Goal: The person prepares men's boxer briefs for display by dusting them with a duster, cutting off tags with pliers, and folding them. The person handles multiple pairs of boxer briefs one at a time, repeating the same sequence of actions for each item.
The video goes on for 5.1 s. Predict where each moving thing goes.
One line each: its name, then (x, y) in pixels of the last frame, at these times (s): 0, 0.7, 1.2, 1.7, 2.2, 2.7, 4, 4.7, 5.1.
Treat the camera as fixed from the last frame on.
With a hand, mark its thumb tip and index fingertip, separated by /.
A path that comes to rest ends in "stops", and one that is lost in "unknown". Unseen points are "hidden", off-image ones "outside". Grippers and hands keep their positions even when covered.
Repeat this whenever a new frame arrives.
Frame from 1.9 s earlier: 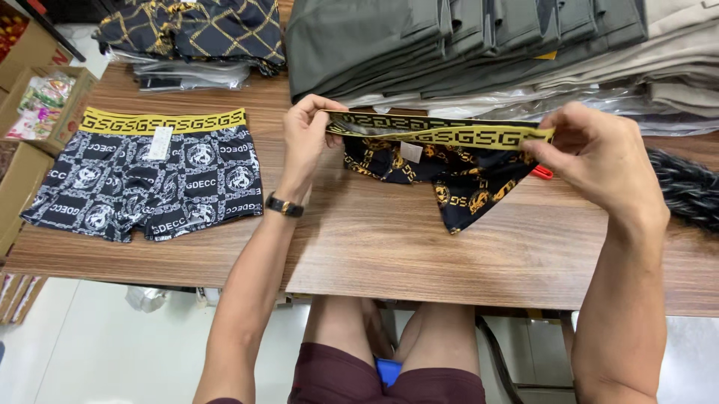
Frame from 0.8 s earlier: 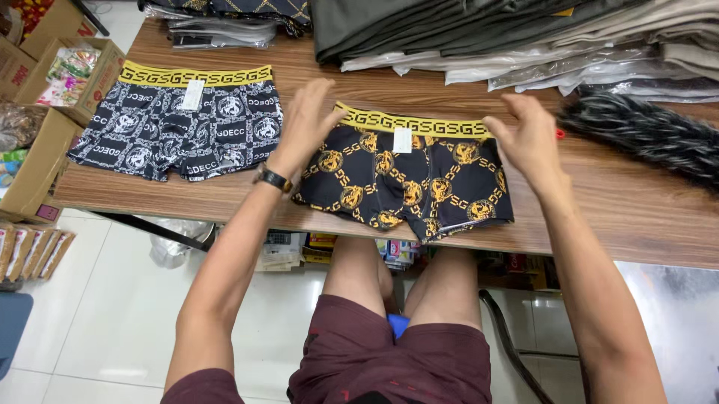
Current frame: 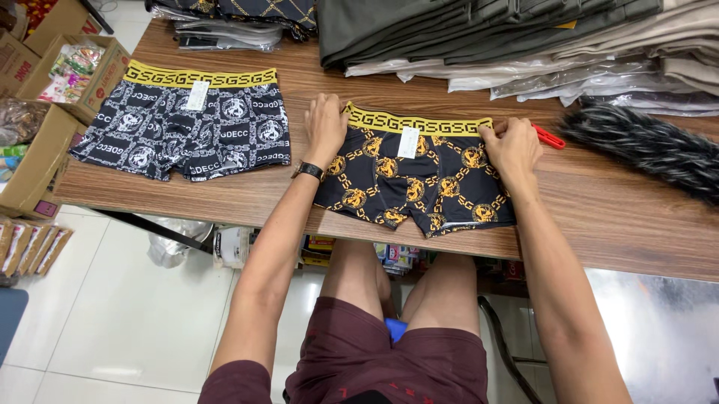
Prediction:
black boxer briefs with gold chain and medallion print: (413, 174) (350, 152) (170, 138) (186, 136) (178, 140) (187, 119) stops
black and white GDECC print boxer briefs: hidden hidden hidden hidden hidden outside (607, 226) (401, 203) (413, 193)
left hand: (348, 112)/(339, 109) (199, 127)/(197, 117) (57, 59)/(55, 54) (105, 79)/(100, 77) (91, 83)/(79, 89) (281, 151)/(272, 118) (398, 247)/(414, 219) (361, 161)/(354, 150) (367, 137)/(359, 127)
right hand: (486, 126)/(503, 133) (476, 108)/(479, 105) (256, 71)/(260, 79) (248, 77)/(255, 79) (239, 83)/(249, 82) (403, 206)/(413, 168) outside (491, 203)/(500, 184) (510, 194)/(514, 188)

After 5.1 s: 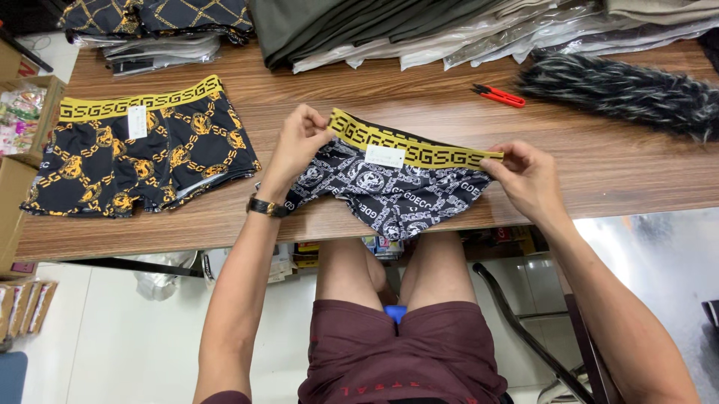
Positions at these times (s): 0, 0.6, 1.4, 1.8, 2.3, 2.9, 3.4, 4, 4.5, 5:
black and white GDECC print boxer briefs: (391, 180) (403, 170) (378, 165) stops
fluffy black and grey duster: (624, 92) (624, 92) (624, 92) (601, 81) (469, 98) (398, 97) (398, 112) (393, 187) (343, 184) (513, 133)
left hand: (332, 132)/(322, 123) (215, 145)/(206, 131) (364, 175)/(356, 136) (378, 178)/(369, 139) (388, 188)/(384, 149) (389, 188)/(385, 153) (373, 173)/(371, 139) (370, 122)/(383, 122) (371, 99)/(377, 119) (381, 163)/(382, 124)
right hand: (485, 162)/(488, 155) (597, 119)/(596, 116) (623, 109)/(673, 58) (635, 123)/(652, 109) (498, 157)/(494, 126) (434, 143)/(426, 114) (459, 151)/(461, 129) (470, 221)/(460, 195) (409, 222)/(388, 194) (521, 180)/(530, 164)

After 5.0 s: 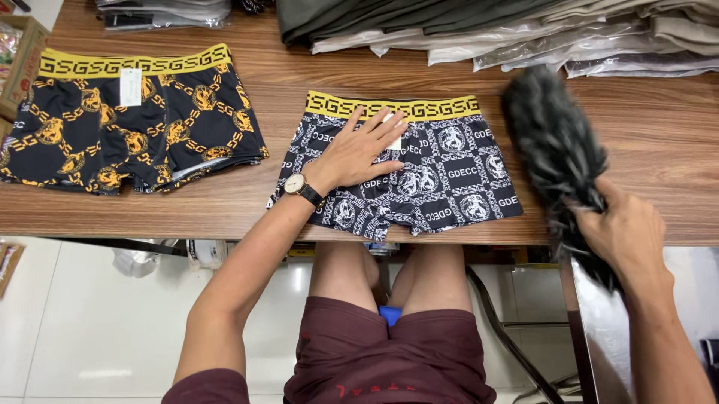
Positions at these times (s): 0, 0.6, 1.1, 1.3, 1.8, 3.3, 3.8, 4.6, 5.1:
fluffy black and grey duster: (559, 163) (509, 120) (379, 90) (431, 93) (604, 116) (620, 104) stops
red thread snips: (525, 107) (525, 107) (525, 107) (525, 107) (525, 107) (369, 90) (369, 93) (377, 85) (375, 91)
left hand: (399, 168)/(403, 124) (398, 168)/(400, 124) (402, 180)/(397, 142) (402, 180)/(395, 141) (337, 111)/(317, 100) (338, 93)/(345, 88) stops
right hand: (549, 205)/(559, 188) (511, 164)/(521, 146) (423, 132)/(424, 116) (446, 137)/(446, 117) (604, 157)/(627, 137) (361, 95)/(362, 87) (360, 98)/(360, 89) (368, 89)/(366, 82) (365, 97)/(363, 89)

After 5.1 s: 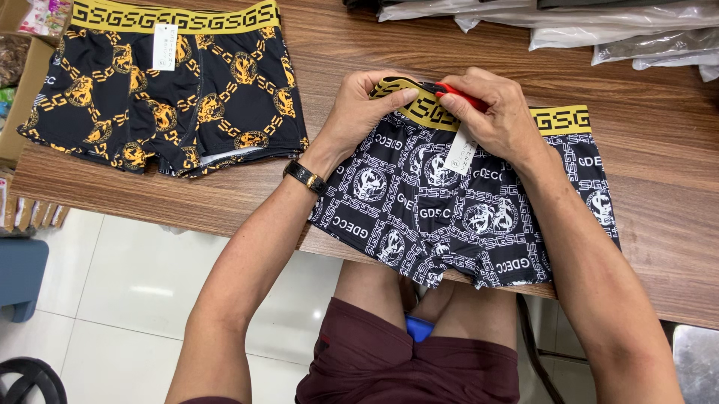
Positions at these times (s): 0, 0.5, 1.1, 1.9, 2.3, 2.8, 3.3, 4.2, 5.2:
black and white GDECC print boxer briefs: (458, 189) (459, 188) (461, 187) (471, 190) (485, 168) (492, 171) (488, 167) (516, 177) (506, 170)
red thread snips: (455, 93) (455, 88) (547, 65) (698, 140) stops
left hand: (412, 93)/(420, 88) (413, 94)/(421, 87) (414, 91)/(418, 80) (413, 107)/(407, 104) (401, 84)/(404, 73) (355, 237)/(367, 215) (407, 247)/(413, 222) (407, 226)/(396, 223) (408, 234)/(402, 217)
right hand: (440, 100)/(438, 87) (444, 94)/(440, 82) (538, 77)/(547, 62) (603, 117)/(608, 106) (656, 80)/(663, 69) (706, 224)/outside (585, 223)/(597, 198) (458, 233)/(452, 222) (458, 200)/(460, 201)

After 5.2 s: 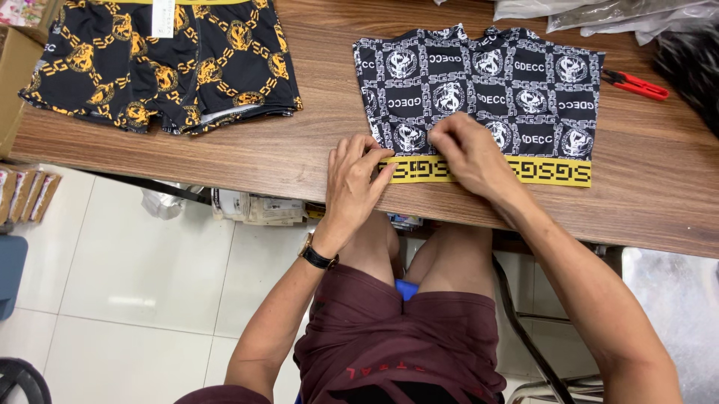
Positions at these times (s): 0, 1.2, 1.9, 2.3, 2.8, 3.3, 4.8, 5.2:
black and white GDECC print boxer briefs: (479, 107) (456, 115) (456, 115) (456, 115) (456, 115) (456, 115) (456, 115) (445, 137)
fluffy black and grey duster: (691, 73) (540, 138) (451, 79) (436, 54) outside outside hidden outside
left hand: (394, 166)/(388, 151) (446, 171)/(434, 130) (433, 176)/(425, 137) (430, 178)/(423, 135) (428, 181)/(419, 136) (431, 183)/(418, 137) (381, 216)/(389, 171) (356, 222)/(365, 208)
right hand: (437, 134)/(440, 138) (577, 184)/(583, 135) (487, 135)/(482, 94) (457, 115)/(457, 62) outside outside unknown

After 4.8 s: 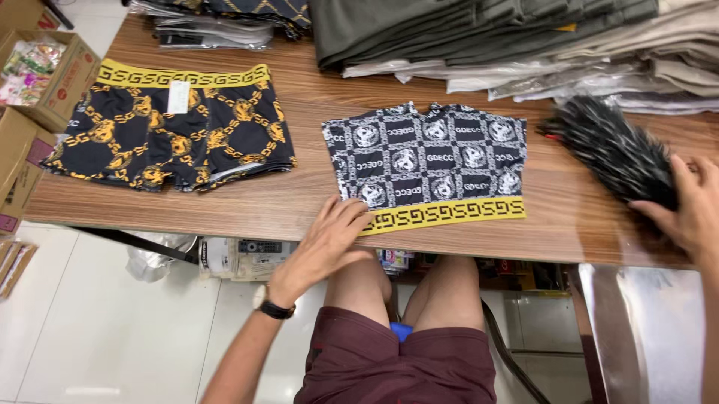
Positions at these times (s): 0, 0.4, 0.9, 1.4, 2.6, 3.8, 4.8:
black and white GDECC print boxer briefs: (429, 166) (417, 185) (359, 213) (172, 157) (188, 143) (172, 116) hidden
left hand: (367, 254)/(372, 214) (346, 260)/(353, 246) (175, 230)/(170, 220) (8, 87)/(14, 88) (104, 91)/(92, 93) (193, 94)/(162, 68) outside

